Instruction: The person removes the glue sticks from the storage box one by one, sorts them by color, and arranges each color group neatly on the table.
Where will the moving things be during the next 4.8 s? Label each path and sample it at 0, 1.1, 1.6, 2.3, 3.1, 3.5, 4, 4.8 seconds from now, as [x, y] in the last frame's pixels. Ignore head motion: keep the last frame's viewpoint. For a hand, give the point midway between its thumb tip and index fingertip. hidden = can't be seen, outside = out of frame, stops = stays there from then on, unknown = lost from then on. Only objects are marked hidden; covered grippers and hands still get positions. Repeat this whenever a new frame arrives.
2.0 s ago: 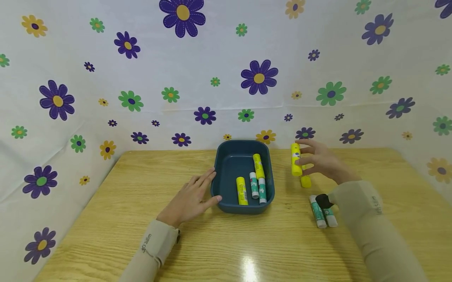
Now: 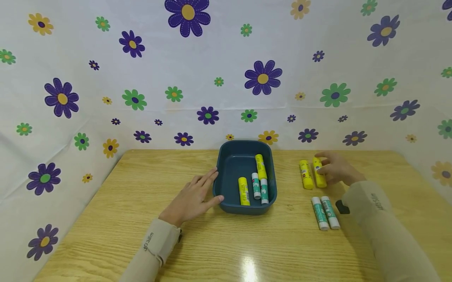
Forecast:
yellow glue stick: [244, 191] [244, 191] [244, 191] [244, 191] [244, 191] [244, 191] [227, 191] [225, 187]
right hand: [315, 163] [319, 157] [307, 143] [268, 153] [249, 169] [243, 177] [230, 183] [226, 183]

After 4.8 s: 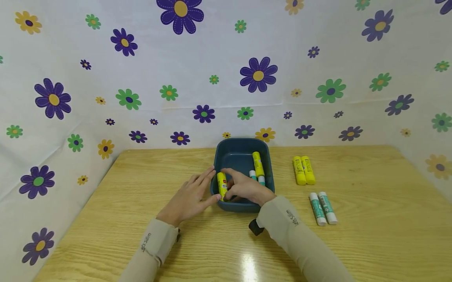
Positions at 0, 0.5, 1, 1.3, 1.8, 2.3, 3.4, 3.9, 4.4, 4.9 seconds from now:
yellow glue stick: [222, 186] [232, 181] [258, 161] [272, 157] [289, 156] [306, 157] [320, 167] [318, 170] stops
right hand: [224, 182] [232, 172] [258, 152] [272, 147] [289, 147] [305, 147] [317, 158] [314, 162] [319, 154] [307, 135]

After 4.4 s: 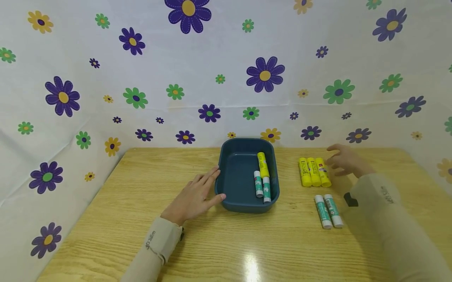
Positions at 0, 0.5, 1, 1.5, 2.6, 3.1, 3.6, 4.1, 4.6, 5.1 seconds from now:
green and white glue stick: [258, 183] [258, 183] [258, 183] [258, 183] [258, 183] [256, 187] [235, 189] [226, 189] [225, 188] [232, 182]
right hand: [326, 156] [313, 137] [292, 135] [271, 143] [252, 164] [249, 168] [236, 175] [228, 179] [225, 182] [232, 175]

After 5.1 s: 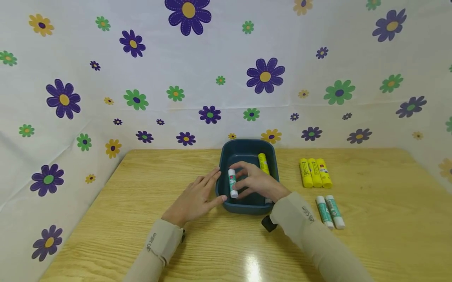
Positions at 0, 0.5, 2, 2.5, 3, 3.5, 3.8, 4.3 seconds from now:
green and white glue stick: [232, 183] [247, 174] [283, 168] [301, 171] [322, 181] [342, 197] [346, 204] [344, 211]
right hand: [232, 176] [246, 168] [281, 161] [298, 164] [318, 172] [335, 187] [340, 194] [340, 201]

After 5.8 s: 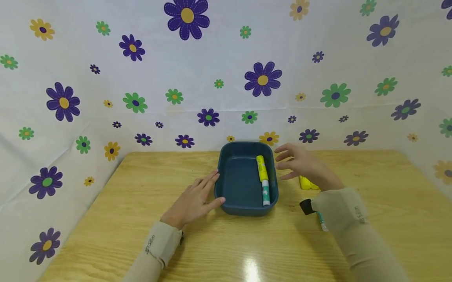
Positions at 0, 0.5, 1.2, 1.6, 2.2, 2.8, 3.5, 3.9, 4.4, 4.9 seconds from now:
green and white glue stick: [266, 193] [266, 193] [263, 195] [262, 195] [255, 192] [229, 189] [225, 188] [224, 189] [232, 187] [244, 180]
right hand: [274, 158] [257, 165] [246, 174] [246, 171] [245, 168] [240, 173] [230, 177] [226, 180] [231, 180] [243, 174]

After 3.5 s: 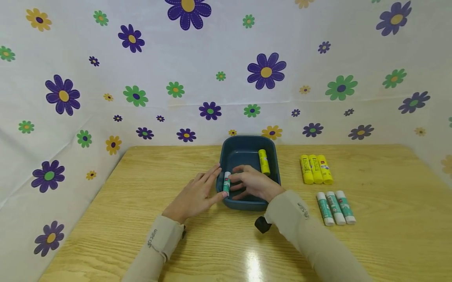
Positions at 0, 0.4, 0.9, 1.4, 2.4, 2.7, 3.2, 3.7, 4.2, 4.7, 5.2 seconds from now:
green and white glue stick: [227, 183] [226, 184] [234, 182] [246, 176] [274, 166] [287, 166] [303, 169] [313, 171] [325, 174] [340, 183] [354, 196]
right hand: [232, 172] [228, 175] [233, 175] [245, 169] [272, 158] [283, 158] [299, 160] [309, 164] [320, 165] [333, 172] [346, 186]

